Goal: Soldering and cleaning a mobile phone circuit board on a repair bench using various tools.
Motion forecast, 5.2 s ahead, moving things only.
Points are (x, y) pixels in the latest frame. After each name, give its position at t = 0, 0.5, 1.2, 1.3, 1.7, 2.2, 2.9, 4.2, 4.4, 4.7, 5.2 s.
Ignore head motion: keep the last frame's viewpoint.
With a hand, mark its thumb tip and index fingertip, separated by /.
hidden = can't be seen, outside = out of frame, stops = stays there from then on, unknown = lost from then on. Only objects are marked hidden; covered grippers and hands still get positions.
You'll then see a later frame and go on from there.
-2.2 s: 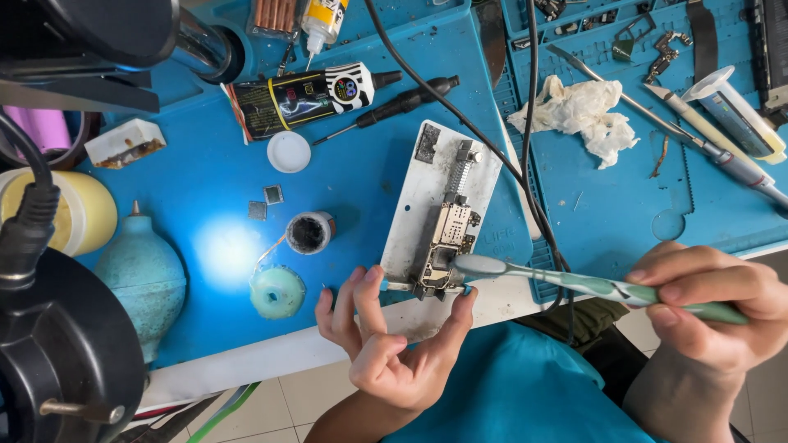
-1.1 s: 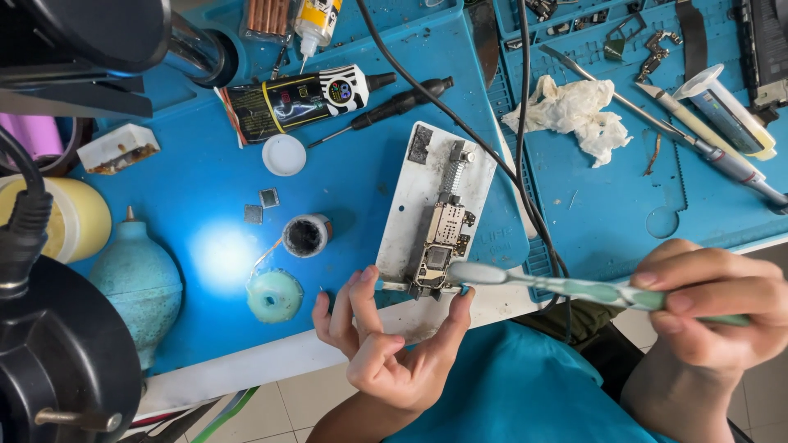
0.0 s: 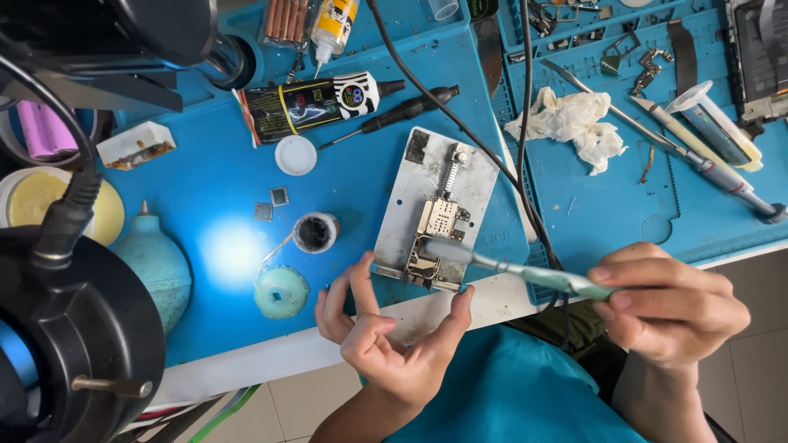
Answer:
green and white toothbrush: (563, 281) (555, 290) (574, 292) (578, 279) (578, 279) (586, 286) (593, 269) (575, 275) (564, 277) (560, 276) (554, 282)
right hand: (598, 304)/(619, 306) (598, 316)/(613, 312) (611, 317)/(633, 310) (620, 303)/(641, 299) (615, 301)/(638, 299) (637, 306)/(654, 296) (646, 293)/(659, 291) (625, 307)/(644, 296) (622, 307)/(638, 295) (598, 296)/(626, 297) (596, 306)/(615, 299)

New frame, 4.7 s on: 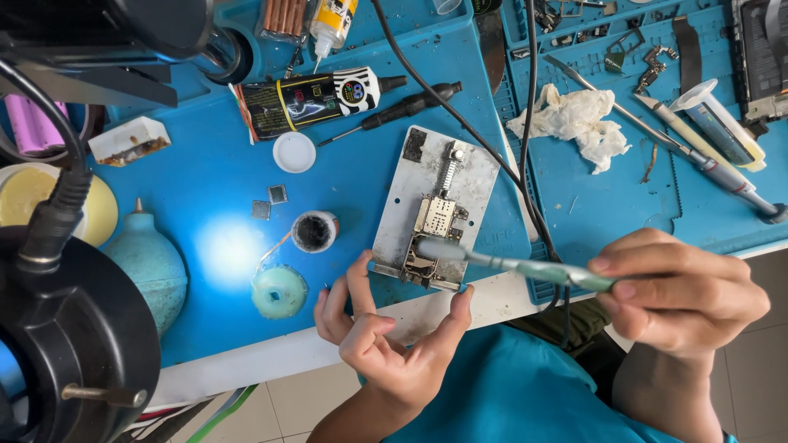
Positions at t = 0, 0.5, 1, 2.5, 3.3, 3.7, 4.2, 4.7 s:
green and white toothbrush: (558, 274) (552, 282) (559, 269) (551, 293) (562, 281) (560, 290) (590, 295) (581, 286)
metal clamp holder with phone circuit board: (435, 209) (435, 211) (429, 214) (425, 215) (427, 216) (428, 216) (426, 216) (419, 219)
right hand: (596, 295)/(624, 296) (594, 305)/(614, 298) (602, 294)/(625, 291) (604, 324)/(615, 313) (607, 304)/(629, 303) (609, 313)/(627, 310) (646, 317)/(665, 346) (657, 319)/(677, 340)

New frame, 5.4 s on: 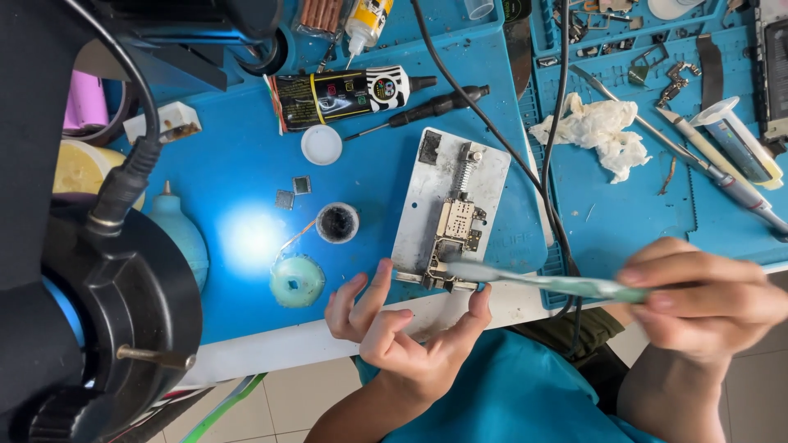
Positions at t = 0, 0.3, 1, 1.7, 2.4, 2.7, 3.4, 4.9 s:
green and white toothbrush: (581, 288) (581, 273) (688, 209) (672, 150) stops
crumpled white tissue: (596, 130) (596, 130) (596, 130) (596, 130) (580, 255) (532, 272) (505, 292) (445, 273)
left hand: (486, 292)/(408, 317) (488, 292)/(408, 317) (484, 294)/(401, 304) (407, 350)/(368, 374) (608, 315)/(588, 262) (545, 326)/(512, 310) (510, 363)/(517, 335) (434, 250)/(425, 244)
right hand: (637, 315)/(657, 308) (622, 295)/(647, 296) (721, 279)/(757, 287) (626, 154)/(645, 137) (620, 288)/(612, 268) (581, 267)/(570, 246) (549, 330)/(537, 292) (491, 260)/(444, 242)

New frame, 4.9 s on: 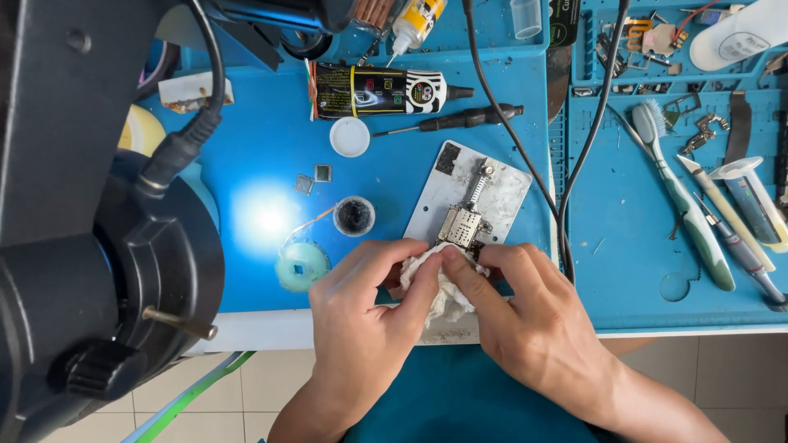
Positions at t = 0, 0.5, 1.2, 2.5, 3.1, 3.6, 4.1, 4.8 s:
crumpled white tissue: (443, 283) (445, 278) (438, 338) (441, 298) (455, 331) (582, 336) (637, 306) (652, 294)
left hand: (439, 259)/(431, 252) (440, 261)/(435, 253) (435, 320)/(428, 312) (439, 272)/(435, 258) (435, 302)/(435, 291) (485, 334)/(451, 255) (464, 326)/(426, 266) (467, 329)/(440, 272)
right hand: (490, 277)/(449, 253) (485, 280)/(453, 257) (479, 341)/(452, 314) (485, 283)/(451, 258) (490, 315)/(453, 307) (601, 356)/(611, 326) (648, 333)/(675, 308) (661, 315)/(689, 294)

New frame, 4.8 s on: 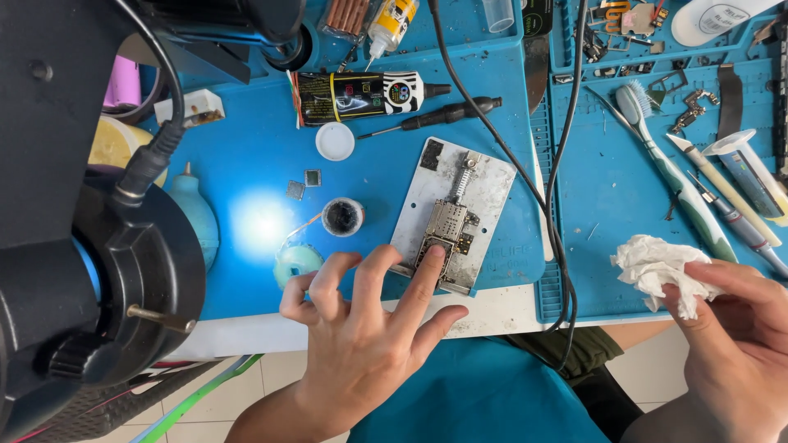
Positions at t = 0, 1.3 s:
crumpled white tissue: (660, 271) (656, 222)
right hand: (669, 291)/(697, 267) (745, 123)/(753, 112)

